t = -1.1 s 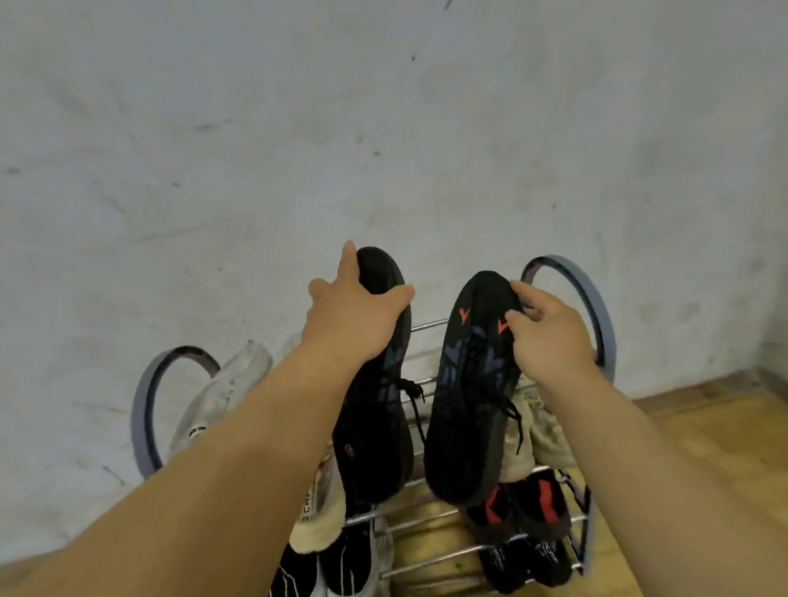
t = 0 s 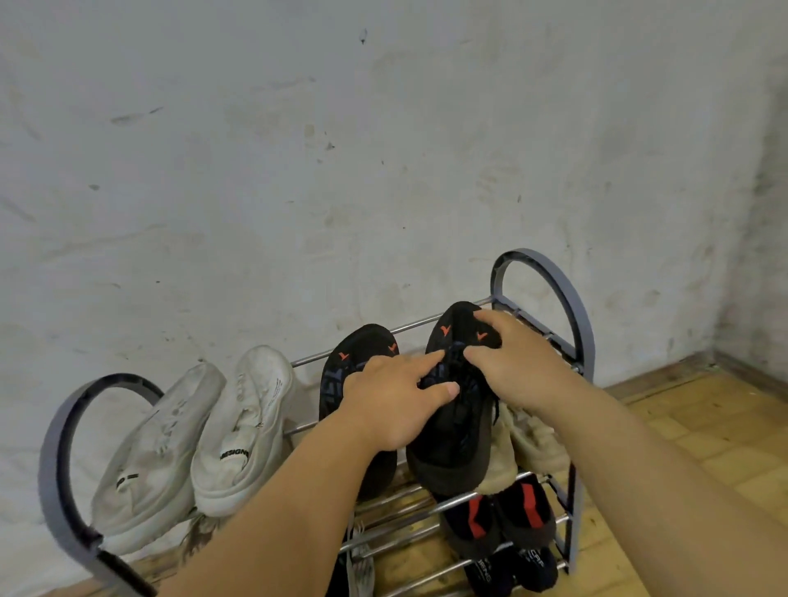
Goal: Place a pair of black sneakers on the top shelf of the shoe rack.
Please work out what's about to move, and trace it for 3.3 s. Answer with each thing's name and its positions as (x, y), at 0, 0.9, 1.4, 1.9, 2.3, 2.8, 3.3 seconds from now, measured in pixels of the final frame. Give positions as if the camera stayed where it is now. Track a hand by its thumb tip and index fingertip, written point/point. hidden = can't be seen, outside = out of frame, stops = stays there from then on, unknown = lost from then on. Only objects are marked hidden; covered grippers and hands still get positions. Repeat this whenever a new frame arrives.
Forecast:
black sneaker with orange marks: (358, 400) (361, 403) (358, 402) (361, 398) (363, 397) (368, 391) (445, 337)
black sneaker with orange marks: (456, 396) (458, 400) (447, 400) (465, 361) (502, 326) (507, 329) (510, 325)
left hand: (455, 379)/(445, 345) (392, 404)/(397, 380) (391, 407)/(392, 378) (398, 407)/(394, 377) (401, 406)/(395, 376) (410, 412)/(395, 369) (486, 342)/(476, 332)
right hand: (467, 342)/(471, 305) (421, 453)/(427, 360) (448, 499)/(426, 378) (483, 407)/(451, 358) (520, 364)/(505, 324) (518, 350)/(523, 314) (530, 343)/(536, 301)

